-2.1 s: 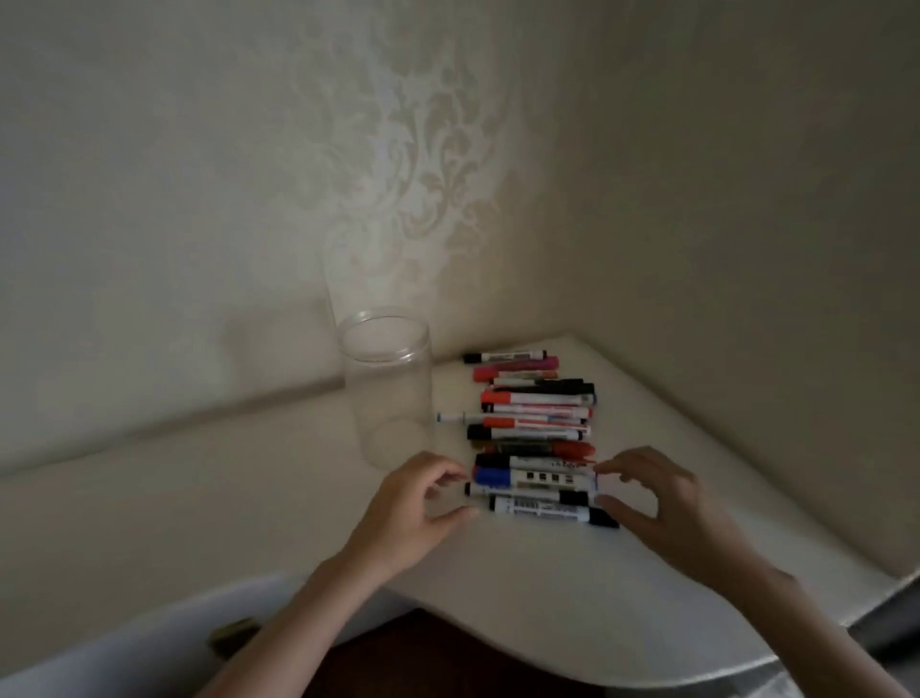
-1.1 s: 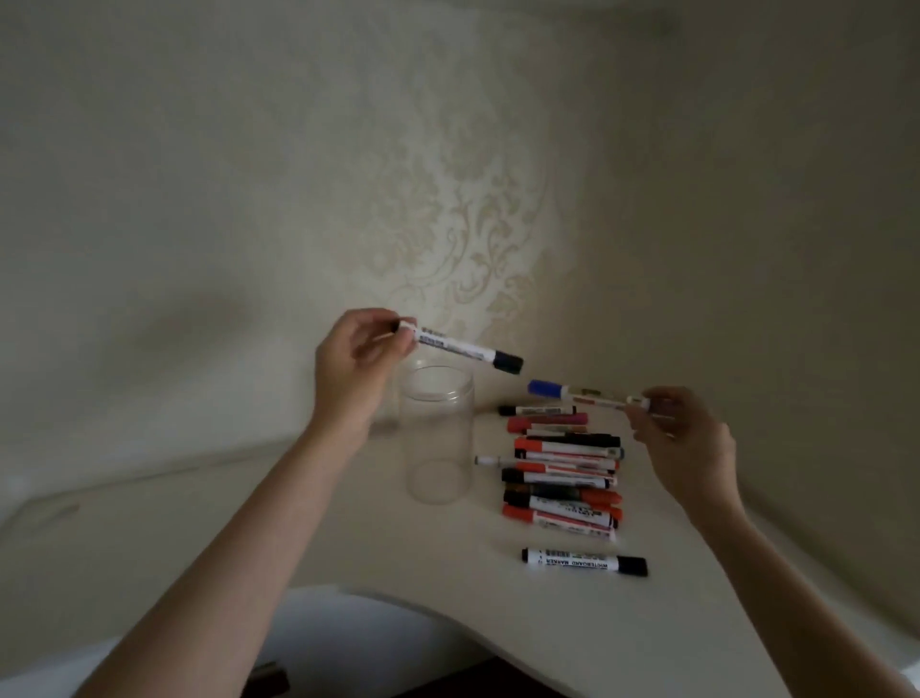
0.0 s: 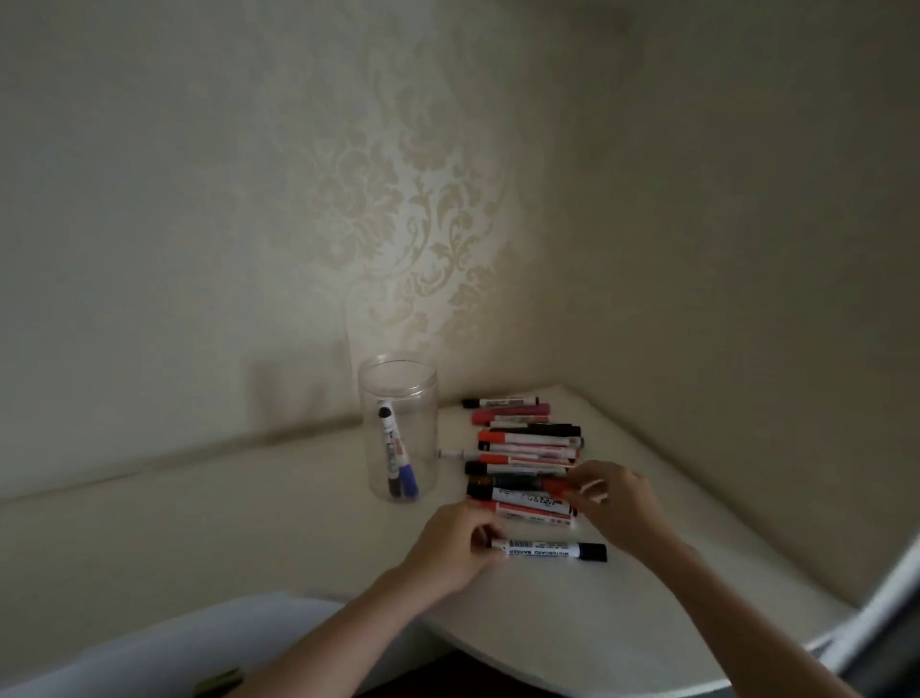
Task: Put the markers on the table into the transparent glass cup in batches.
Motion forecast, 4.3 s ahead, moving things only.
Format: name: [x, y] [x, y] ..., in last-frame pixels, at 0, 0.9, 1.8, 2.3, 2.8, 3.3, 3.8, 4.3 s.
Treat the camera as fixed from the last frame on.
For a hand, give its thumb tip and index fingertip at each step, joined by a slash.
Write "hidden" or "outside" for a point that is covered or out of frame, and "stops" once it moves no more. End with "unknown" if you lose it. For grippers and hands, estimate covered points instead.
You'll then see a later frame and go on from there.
white marker with black cap: [548, 550] [367, 363] hidden hidden hidden hidden hidden hidden
white marker with black cap: [520, 498] [520, 498] [495, 414] [385, 354] hidden hidden hidden hidden
slim marker with red cap: [526, 514] [518, 521] [547, 451] [415, 373] hidden hidden hidden hidden
pair of markers, one white and one black with red cap: [521, 496] [521, 496] [521, 496] [521, 496] [521, 496] [533, 503] [512, 508] [488, 467]
pair of gold and red-capped markers: [519, 484] [519, 484] [519, 484] [519, 484] [519, 484] [540, 491] [530, 492] [528, 504]
left hand: [507, 552]/[508, 534] [358, 330]/[361, 318] [503, 396]/[515, 357] [376, 336]/[367, 299] [436, 346]/[434, 334] [501, 506]/[505, 486] [477, 506]/[476, 493] [455, 449]/[458, 438]
right hand: [559, 494]/[561, 484] [559, 532]/[554, 511] [578, 423]/[582, 406] [417, 347]/[422, 335] [551, 433]/[547, 427] [558, 499]/[556, 485] [556, 511]/[559, 485] [557, 526]/[549, 501]

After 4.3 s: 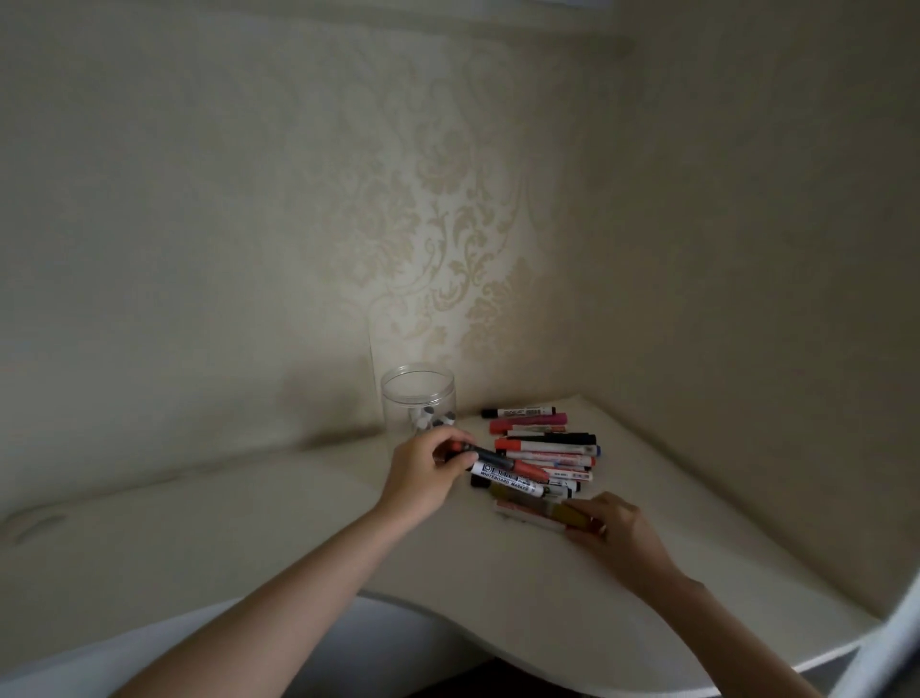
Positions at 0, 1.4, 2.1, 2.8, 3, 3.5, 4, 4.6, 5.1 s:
pair of markers, one white and one black with red cap: [500, 471] [413, 446] hidden hidden hidden hidden hidden hidden hidden
pair of gold and red-capped markers: [543, 511] [430, 356] hidden hidden hidden hidden hidden hidden hidden
pair of white markers with black caps: [526, 480] [526, 480] [526, 480] [531, 498] [539, 506] [527, 526] [502, 468] [379, 360] [399, 366]
pair of white markers with red and light blue ends: [526, 464] [526, 464] [526, 464] [541, 478] [548, 485] [525, 482] [512, 494] [545, 431] [450, 335]
left hand: [469, 454]/[472, 444] [391, 381]/[395, 374] [479, 441]/[487, 428] [509, 497]/[509, 467] [514, 506]/[513, 486] [497, 529]/[503, 508] [460, 451]/[473, 440] [366, 345]/[372, 341] [408, 350]/[406, 345]
right hand: [570, 531]/[562, 507] [426, 326]/[434, 329] [554, 445]/[550, 440] [570, 493]/[569, 480] [578, 496]/[574, 483] [544, 487]/[541, 471] [547, 501]/[542, 486] [564, 413]/[560, 411] [468, 318]/[468, 301]

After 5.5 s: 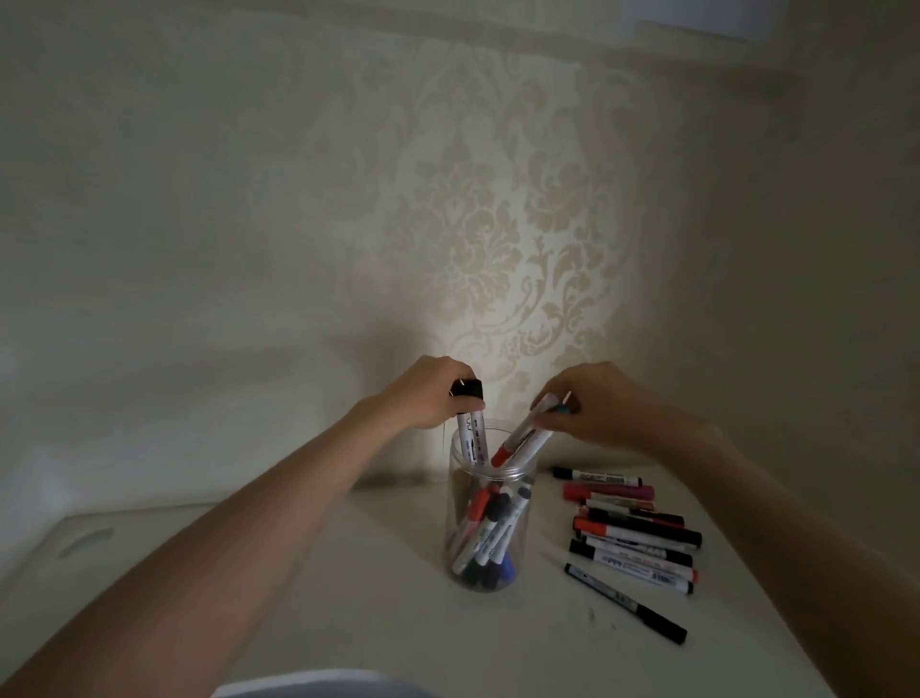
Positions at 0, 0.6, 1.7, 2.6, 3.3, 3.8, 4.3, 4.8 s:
pair of white markers with black caps: [470, 423] [482, 418] [505, 471] [505, 471] [505, 471] hidden hidden hidden
pair of white markers with red and light blue ends: [529, 435] [514, 471] hidden hidden hidden hidden hidden hidden
slim marker with long black cap: [625, 603] [625, 603] [617, 597] [629, 545] [456, 434] [478, 479] hidden hidden
white marker with black cap: [631, 567] [631, 567] [634, 577] [638, 534] [465, 419] [494, 437] [490, 443] [485, 444]
white marker with red cap and red print: hidden hidden [637, 559] [658, 576] [619, 411] [570, 426] [518, 442] hidden
left hand: [480, 400]/[472, 398] [486, 391]/[482, 383] [598, 598]/[601, 543] [601, 524]/[604, 515] [443, 401]/[449, 399] [481, 425]/[487, 406] [491, 422]/[490, 415] [482, 408]/[474, 411]
right hand: [534, 415]/[531, 408] [516, 424]/[516, 419] [659, 615]/[671, 564] [712, 589]/[706, 575] [663, 403]/[671, 393] [596, 400]/[604, 383] [522, 424]/[522, 414] [531, 419]/[535, 426]

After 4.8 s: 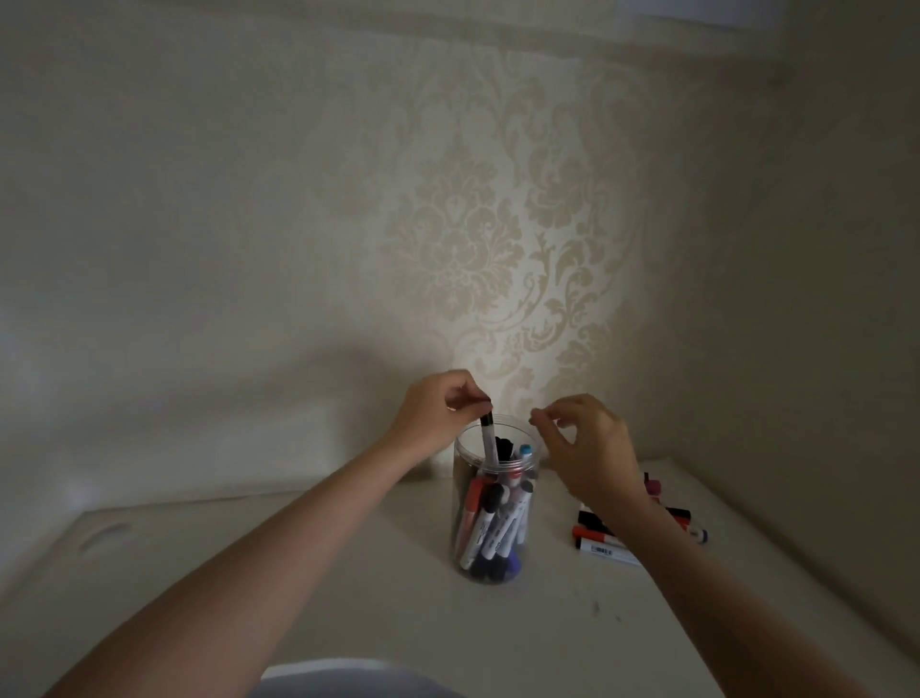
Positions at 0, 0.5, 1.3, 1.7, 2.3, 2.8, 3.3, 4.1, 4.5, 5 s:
white marker with black cap: [608, 551] [608, 551] [632, 562] [520, 376] [476, 409] [478, 396] [485, 435] hidden hidden hidden
slim white marker with red cap: [597, 535] [597, 535] [766, 574] [721, 562] [554, 434] hidden hidden hidden hidden hidden
all-black marker: [626, 534] [626, 534] [626, 534] [626, 534] [626, 534] [626, 534] [626, 534] [626, 534] [626, 534] [616, 557]
thick marker with red cap: [626, 514] [626, 514] [626, 514] [626, 514] [626, 514] [626, 514] [626, 514] [626, 514] [626, 514] [627, 546]
left hand: [486, 404]/[478, 407] [597, 444]/[603, 443] [610, 533]/[610, 528] [494, 341]/[488, 332] [482, 381]/[479, 370] [473, 358]/[463, 349] [482, 403]/[484, 396] [536, 388]/[524, 413] [602, 556]/[601, 503] [595, 558]/[603, 532]
right hand: [534, 414]/[538, 421] [677, 539]/[670, 523] [695, 569]/[684, 578] [679, 531]/[678, 522] [559, 396]/[565, 382] [508, 425]/[514, 452] [639, 473]/[620, 486] [705, 538]/[689, 539] [688, 557]/[680, 510] [669, 553]/[662, 537]

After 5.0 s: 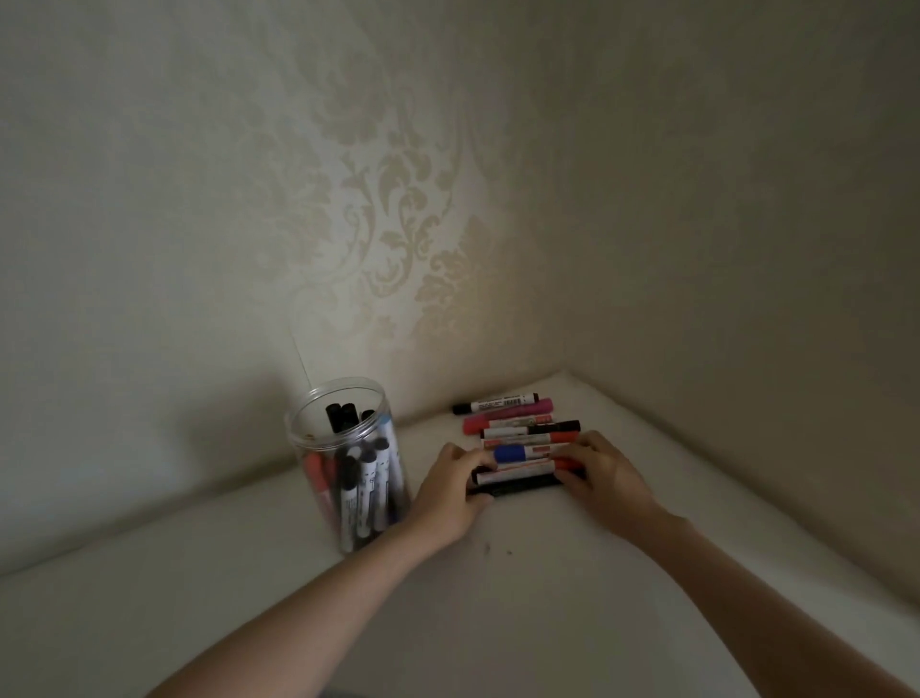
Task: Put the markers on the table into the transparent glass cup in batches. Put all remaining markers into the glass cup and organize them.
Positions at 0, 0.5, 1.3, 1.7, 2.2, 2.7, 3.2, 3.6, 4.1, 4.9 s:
transparent cup: [349, 465] [349, 465] [349, 465] [349, 465] [349, 465] [349, 465] [349, 465] [355, 472] [370, 454] [389, 451]
white marker with blue cap: hidden hidden hidden hidden hidden hidden hidden hidden [325, 435] [354, 437]
all-black marker: [516, 485] [500, 515] [307, 361] [326, 397] [352, 406] [352, 385] [361, 412] hidden hidden hidden
thick marker with red cap: [529, 469] [515, 478] [539, 545] [515, 611] [558, 505] [563, 518] [550, 514] [503, 517] [485, 532] [485, 532]
white marker with black cap: [513, 462] [502, 468] [542, 505] [552, 503] [543, 495] [548, 499] [545, 491] [513, 490] [505, 487] [505, 487]
left hand: [488, 495]/[494, 466] [458, 533]/[464, 520] [228, 341]/[218, 330] [296, 383]/[291, 370] [325, 394]/[331, 387] [319, 362]/[319, 362] [349, 390]/[341, 406] [347, 515]/[331, 392] [380, 510]/[338, 403] [404, 513]/[370, 400]
right hand: [556, 470]/[550, 455] [532, 482]/[531, 478] [572, 528]/[557, 501] [515, 639]/[509, 592] [567, 513]/[570, 504] [585, 525]/[576, 494] [581, 523]/[572, 492] [534, 515]/[526, 486] [525, 512]/[524, 491] [379, 426]/[370, 412]

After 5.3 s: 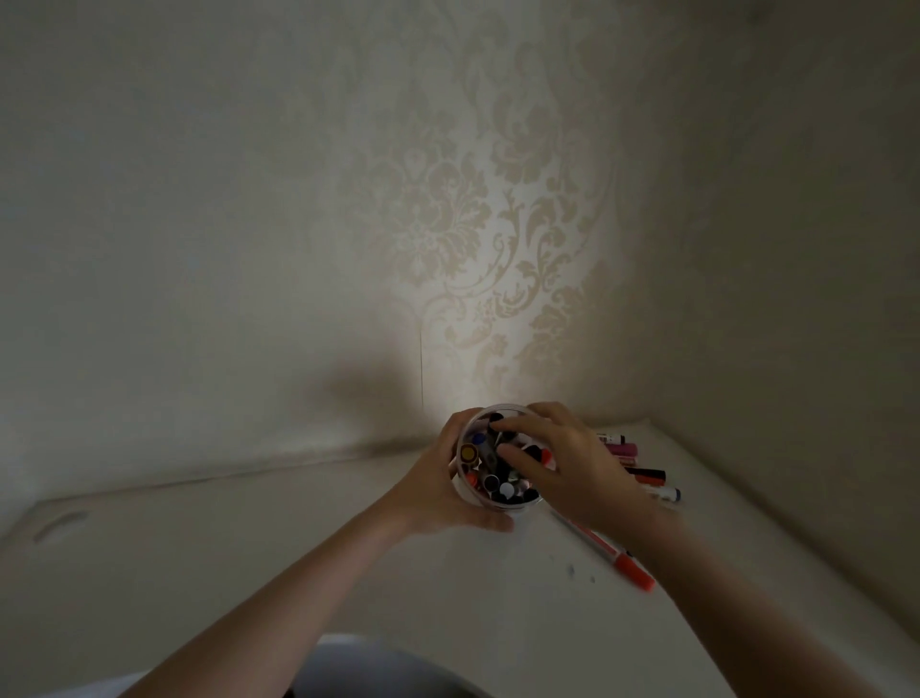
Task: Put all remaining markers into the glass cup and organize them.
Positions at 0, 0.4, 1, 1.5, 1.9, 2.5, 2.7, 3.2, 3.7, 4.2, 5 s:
white marker with blue cap: [480, 439] [490, 447] [505, 460] [518, 471] [538, 414] [520, 450] [520, 452] [512, 451] [507, 445] [512, 447] hidden
thick marker with red cap: [607, 548] [607, 548] [607, 548] [607, 548] [607, 548] [607, 548] [607, 548] [607, 548] [652, 551] [776, 503] [530, 446]
white marker with black cap: [598, 516] [598, 516] [598, 516] [598, 516] [598, 516] [598, 516] [598, 516] [598, 516] [627, 524] [650, 458] hidden
left hand: [510, 520]/[495, 416] [517, 530]/[517, 418] [512, 532]/[516, 422] [511, 530]/[517, 421] [508, 518]/[508, 412] [508, 524]/[504, 422] [515, 528]/[511, 422] [525, 525]/[505, 418] stops
right hand: [502, 450]/[491, 422] [485, 474]/[492, 436] [494, 477]/[505, 444] [529, 467]/[515, 452] [556, 417]/[561, 399] [535, 454]/[537, 454] [552, 437]/[540, 444] [603, 570]/[620, 520] [645, 563]/[634, 524] [681, 486]/[695, 454] [535, 453]/[532, 437]

